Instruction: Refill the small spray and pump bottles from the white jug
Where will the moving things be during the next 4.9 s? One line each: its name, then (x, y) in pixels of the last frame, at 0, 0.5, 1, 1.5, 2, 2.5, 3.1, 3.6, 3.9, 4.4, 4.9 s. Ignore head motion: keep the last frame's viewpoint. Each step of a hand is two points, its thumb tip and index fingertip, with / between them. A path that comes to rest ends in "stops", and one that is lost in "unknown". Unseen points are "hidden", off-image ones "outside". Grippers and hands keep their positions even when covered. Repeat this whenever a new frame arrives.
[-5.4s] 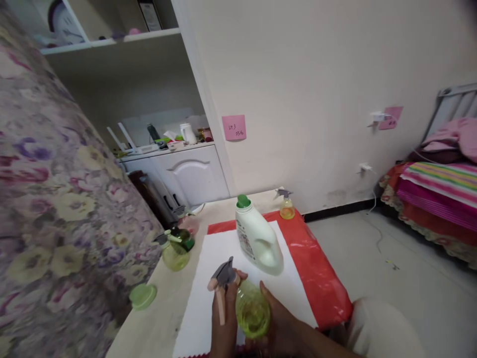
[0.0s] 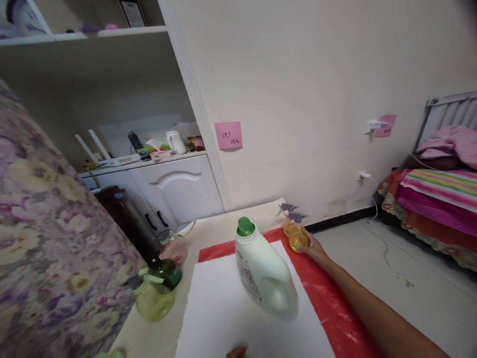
light green spray bottle: (154, 299) (154, 299) (154, 299) (154, 299) (153, 308) (161, 314) outside outside outside outside outside
grey and green spray head with tube: (139, 278) (139, 278) (139, 278) (139, 278) (143, 284) (136, 295) (250, 343) (251, 337) (248, 337) (247, 335) (245, 344)
right hand: (297, 247)/(297, 227) (297, 248)/(300, 228) (318, 261)/(317, 261) outside unknown

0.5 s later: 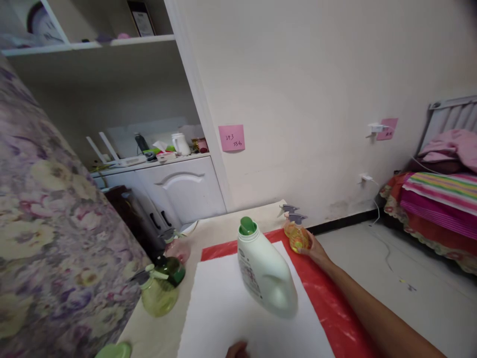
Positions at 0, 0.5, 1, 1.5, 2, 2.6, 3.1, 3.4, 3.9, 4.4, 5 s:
light green spray bottle: (159, 295) (159, 295) (159, 295) (158, 302) (166, 308) outside outside outside outside outside outside
grey and green spray head with tube: (147, 273) (147, 273) (147, 273) (149, 279) (144, 289) (250, 335) (252, 331) (249, 331) (248, 329) (246, 336) outside
right hand: (297, 248)/(300, 228) (317, 261)/(317, 261) outside unknown

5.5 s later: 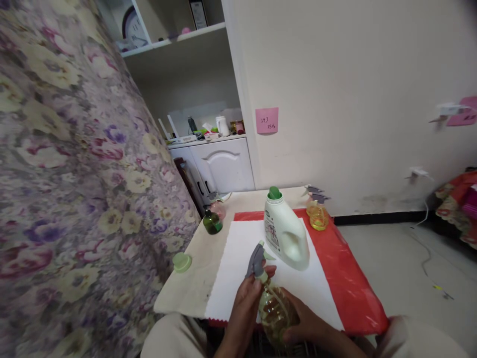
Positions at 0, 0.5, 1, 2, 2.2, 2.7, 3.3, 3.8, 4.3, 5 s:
light green spray bottle: (277, 316) (276, 315) (278, 314) (277, 308) (276, 304) (277, 298) (278, 286) (264, 276) stops
grey and green spray head with tube: (258, 261) (253, 267) (254, 263) (245, 254) (234, 251) (208, 230) (233, 257) stops
left hand: (259, 279)/(267, 268) (259, 282)/(264, 270) (259, 277)/(268, 268) (256, 268)/(257, 258) (246, 264)/(247, 251) (222, 241)/(218, 235) (232, 264)/(231, 268) (223, 276)/(226, 273) (262, 290)/(253, 263) (263, 293)/(253, 264)
right hand: (288, 351)/(266, 293) outside/(265, 294) (295, 353)/(267, 289) (289, 350)/(269, 286) (285, 345)/(269, 283) (281, 332)/(275, 277) (277, 309)/(280, 269) (261, 294)/(268, 261) unknown

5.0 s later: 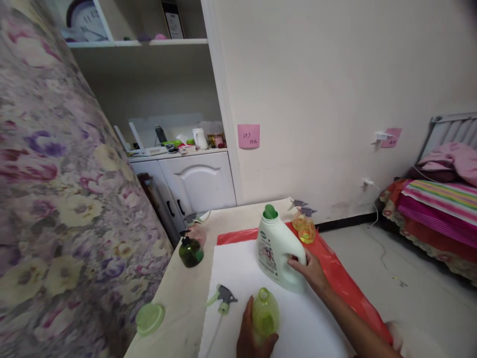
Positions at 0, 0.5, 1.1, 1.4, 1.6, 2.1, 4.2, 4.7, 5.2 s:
white jug with green spout: (281, 251) (286, 249) (342, 289) (352, 315) (356, 318) (352, 314) (345, 291) (345, 288) (345, 286)
left hand: (268, 336)/(251, 299) (267, 338)/(250, 300) (271, 338)/(251, 299) (272, 340)/(252, 298) (268, 334)/(250, 299) (266, 304)/(264, 284) (269, 300)/(272, 293) stops
right hand: (290, 261)/(292, 254) (294, 250)/(298, 252) (350, 288)/(347, 272) (355, 310)/(338, 272) (355, 313)/(332, 272) (349, 310)/(323, 274) (334, 290)/(310, 261) stops

